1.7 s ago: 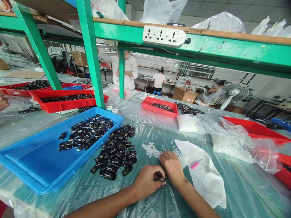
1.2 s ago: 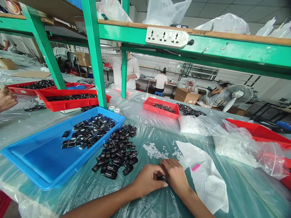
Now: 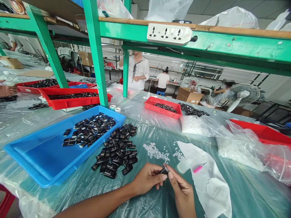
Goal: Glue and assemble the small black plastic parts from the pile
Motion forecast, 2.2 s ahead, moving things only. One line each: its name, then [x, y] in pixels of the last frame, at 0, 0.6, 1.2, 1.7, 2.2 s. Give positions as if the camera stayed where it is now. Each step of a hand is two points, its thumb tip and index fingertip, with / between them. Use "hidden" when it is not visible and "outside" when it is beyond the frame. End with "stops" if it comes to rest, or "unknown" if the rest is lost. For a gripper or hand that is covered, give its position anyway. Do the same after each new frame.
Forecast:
small black plastic part: [164, 171] [155, 161] [160, 168] [160, 168] [162, 171]
left hand: [167, 175]/[164, 184] [163, 163]/[162, 169] [167, 171]/[164, 176] [166, 172]/[164, 177] [167, 175]/[165, 179]
right hand: [170, 173]/[166, 166] [170, 169]/[165, 161] [169, 173]/[164, 172] [168, 168]/[165, 169] [169, 171]/[166, 168]

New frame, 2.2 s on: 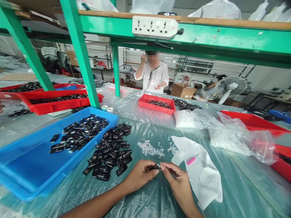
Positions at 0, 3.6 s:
small black plastic part: [155, 167] [159, 163]

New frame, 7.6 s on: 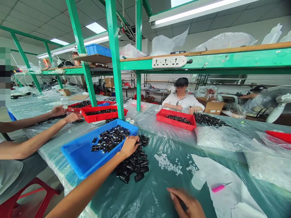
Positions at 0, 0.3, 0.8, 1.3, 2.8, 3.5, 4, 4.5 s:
small black plastic part: hidden [154, 144] [166, 152] [156, 150] [156, 145] [154, 151] [153, 154] [156, 155]
left hand: [139, 145]/[141, 142] [155, 144]/[156, 140] [164, 148]/[168, 147] [156, 149]/[156, 146] [155, 143]/[158, 142] [155, 149]/[157, 149] [156, 151]/[156, 153] [153, 148]/[158, 151]

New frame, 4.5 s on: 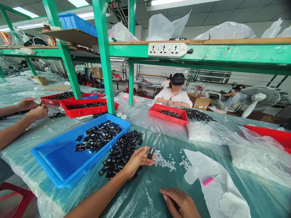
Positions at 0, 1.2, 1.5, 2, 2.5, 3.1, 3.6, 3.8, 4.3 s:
small black plastic part: [151, 153] [151, 157] [151, 156] [152, 156] [157, 179] [160, 182] [160, 177] stops
left hand: [148, 146]/[152, 149] [153, 155]/[154, 154] [150, 151]/[153, 152] [151, 152]/[154, 152] [162, 187]/[167, 176] [164, 190]/[171, 179] [166, 182]/[170, 179] [167, 183]/[171, 179] [167, 186]/[170, 182]
right hand: [165, 196]/[159, 193] [165, 197]/[159, 192] [165, 197]/[158, 192] [169, 196]/[162, 188] [169, 193]/[164, 181] [167, 192]/[162, 181] [199, 177]/[203, 164] [195, 179]/[200, 163] [187, 175]/[191, 168]

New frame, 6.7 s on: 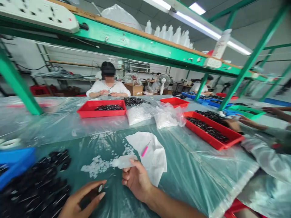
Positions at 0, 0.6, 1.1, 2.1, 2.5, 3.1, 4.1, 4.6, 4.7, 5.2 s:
small black plastic part: [97, 191] [96, 195] [95, 197] stops
translucent glue bottle: [125, 162] [121, 175] [117, 183] [117, 185] [118, 184] [118, 185] [118, 183] [119, 182] [118, 183] [118, 185]
left hand: [102, 193]/[105, 184] [102, 196]/[106, 185] [102, 200]/[107, 184] [103, 200]/[106, 190] [102, 201]/[105, 191] [99, 200]/[104, 191] [102, 201]/[106, 188] stops
right hand: [131, 159]/[127, 168] [124, 170]/[121, 178] [115, 183]/[120, 174] [115, 185]/[119, 176] [115, 184]/[120, 174] [114, 188]/[120, 176] [115, 185]/[120, 173] [117, 181]/[121, 173] [116, 183]/[121, 174] [115, 186]/[120, 175]

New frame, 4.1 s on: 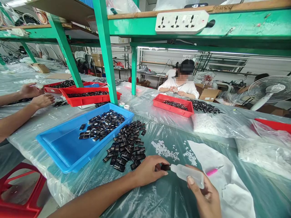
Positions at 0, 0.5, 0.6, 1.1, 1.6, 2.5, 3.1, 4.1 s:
right hand: [188, 175]/[187, 168] [191, 173]/[189, 168] [190, 175]/[188, 169] [189, 176]/[188, 169] [188, 177]/[189, 172] [187, 178]/[188, 171] [188, 179]/[188, 173] [199, 170]/[194, 175]

